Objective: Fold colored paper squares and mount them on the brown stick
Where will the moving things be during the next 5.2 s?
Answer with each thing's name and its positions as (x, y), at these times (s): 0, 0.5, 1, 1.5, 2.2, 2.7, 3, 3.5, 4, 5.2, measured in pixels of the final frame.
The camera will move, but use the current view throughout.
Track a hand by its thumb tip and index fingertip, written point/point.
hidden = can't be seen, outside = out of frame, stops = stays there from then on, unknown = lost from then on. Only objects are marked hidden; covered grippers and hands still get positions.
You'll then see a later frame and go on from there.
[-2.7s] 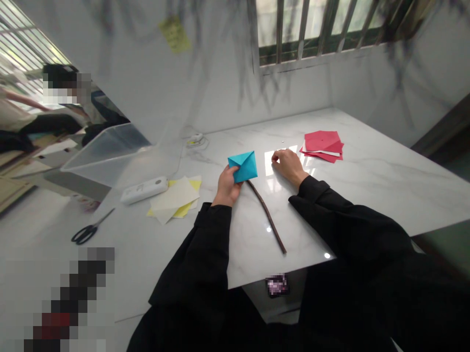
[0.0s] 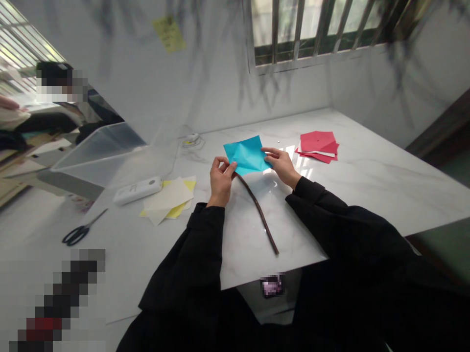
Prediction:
blue paper square: (246, 155) (248, 159) (256, 161) (290, 136) (317, 143) (321, 143) stops
cream paper square: (167, 198) (167, 198) (167, 198) (167, 198) (167, 198) (167, 198) (167, 198) (171, 192) (152, 158) (248, 175)
left hand: (239, 163)/(227, 165) (238, 167)/(233, 157) (243, 168)/(241, 157) (234, 166)/(231, 158) (238, 167)/(235, 163) (236, 175)/(235, 169) (212, 186)/(210, 177) (171, 204)/(169, 198) (139, 167)/(142, 155) (237, 172)/(235, 169)
right hand: (265, 160)/(259, 151) (263, 155)/(260, 150) (263, 154)/(259, 155) (299, 131)/(296, 130) (300, 145)/(306, 137) (268, 161)/(266, 167) (271, 158)/(269, 165) stops

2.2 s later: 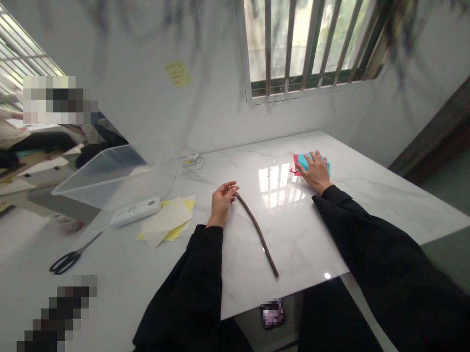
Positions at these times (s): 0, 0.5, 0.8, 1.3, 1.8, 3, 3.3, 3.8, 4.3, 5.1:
cream paper square: (166, 220) (166, 220) (166, 220) (173, 213) (161, 182) (249, 196) (251, 195) (255, 189) (249, 193) (254, 199)
left hand: (239, 188)/(236, 184) (237, 194)/(236, 189) (214, 207)/(212, 197) (172, 226)/(170, 219) (147, 191)/(150, 179) (238, 192)/(236, 189) (231, 187)/(236, 186) (244, 192)/(242, 185) (240, 194)/(234, 189) (251, 199)/(245, 190)
right hand: (296, 165)/(301, 157) (267, 181)/(265, 186) (269, 178)/(267, 184) stops

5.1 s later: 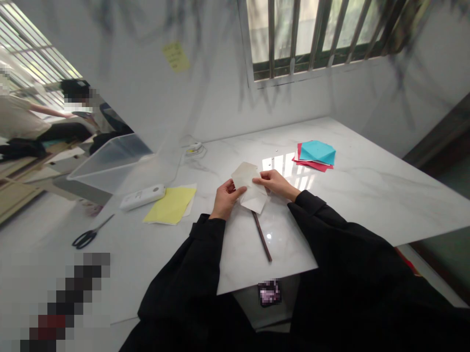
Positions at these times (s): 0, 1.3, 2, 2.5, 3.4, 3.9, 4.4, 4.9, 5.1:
cream paper square: (250, 188) (252, 190) (257, 174) (257, 172) (250, 178) (239, 173) stops
left hand: (248, 188)/(243, 178) (248, 187)/(244, 180) (245, 188)/(241, 176) (250, 187)/(246, 186) (255, 188)/(237, 167) (244, 182)/(234, 171) (243, 181)/(237, 176) stops
right hand: (253, 180)/(255, 185) (251, 186)/(255, 189) (255, 172)/(259, 177) (254, 174)/(259, 180) (250, 182)/(253, 185) (248, 184)/(254, 191) stops

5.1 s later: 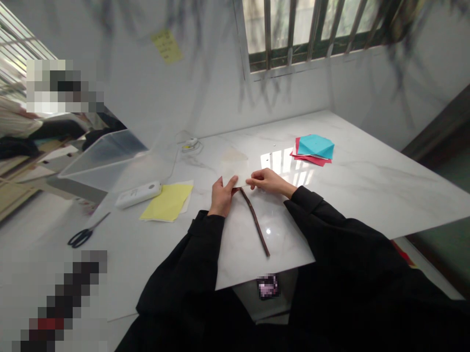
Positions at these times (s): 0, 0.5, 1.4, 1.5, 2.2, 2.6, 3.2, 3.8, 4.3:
cream paper square: (235, 168) (243, 164) (244, 170) (245, 172) (243, 180) stops
left hand: (239, 175)/(236, 174) (234, 171)/(230, 176) (242, 177)/(239, 171) (239, 176)/(237, 171) (241, 177)/(240, 175) (245, 180)/(243, 177) (245, 179)/(245, 177) (247, 180)/(246, 181) (244, 178)/(243, 178)
right hand: (245, 181)/(252, 189) (248, 174)/(258, 183) (243, 179)/(249, 183) (242, 181)/(250, 186) (246, 175)/(247, 180) (246, 178)/(247, 181) (247, 175)/(248, 177) (246, 178)/(247, 179) (247, 175)/(252, 181)

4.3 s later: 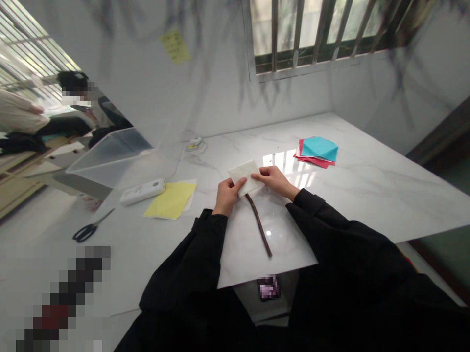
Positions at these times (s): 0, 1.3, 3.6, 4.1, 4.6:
right hand: (251, 175)/(255, 182) (275, 169)/(274, 163) (268, 169)/(273, 171) (267, 174)/(269, 174) (253, 181)/(254, 184)

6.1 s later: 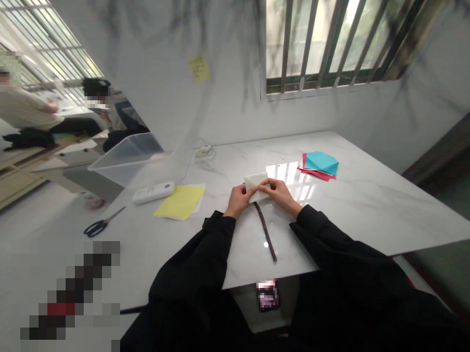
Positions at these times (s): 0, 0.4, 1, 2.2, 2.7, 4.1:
cream paper square: (256, 186) (258, 185) (258, 185) (266, 176) (265, 184) (264, 187)
brown stick: (264, 226) (264, 226) (264, 226) (264, 226) (238, 209) (239, 218)
left hand: (262, 187)/(259, 189) (260, 186)/(259, 187) (261, 188)/(258, 188) (243, 187)/(241, 185) (251, 187)/(250, 184) (256, 189)/(258, 190)
right hand: (257, 187)/(261, 188) (258, 187)/(266, 168) (259, 187)/(261, 181) (266, 174)/(263, 176) (266, 181)/(266, 184) (262, 185)/(263, 189)

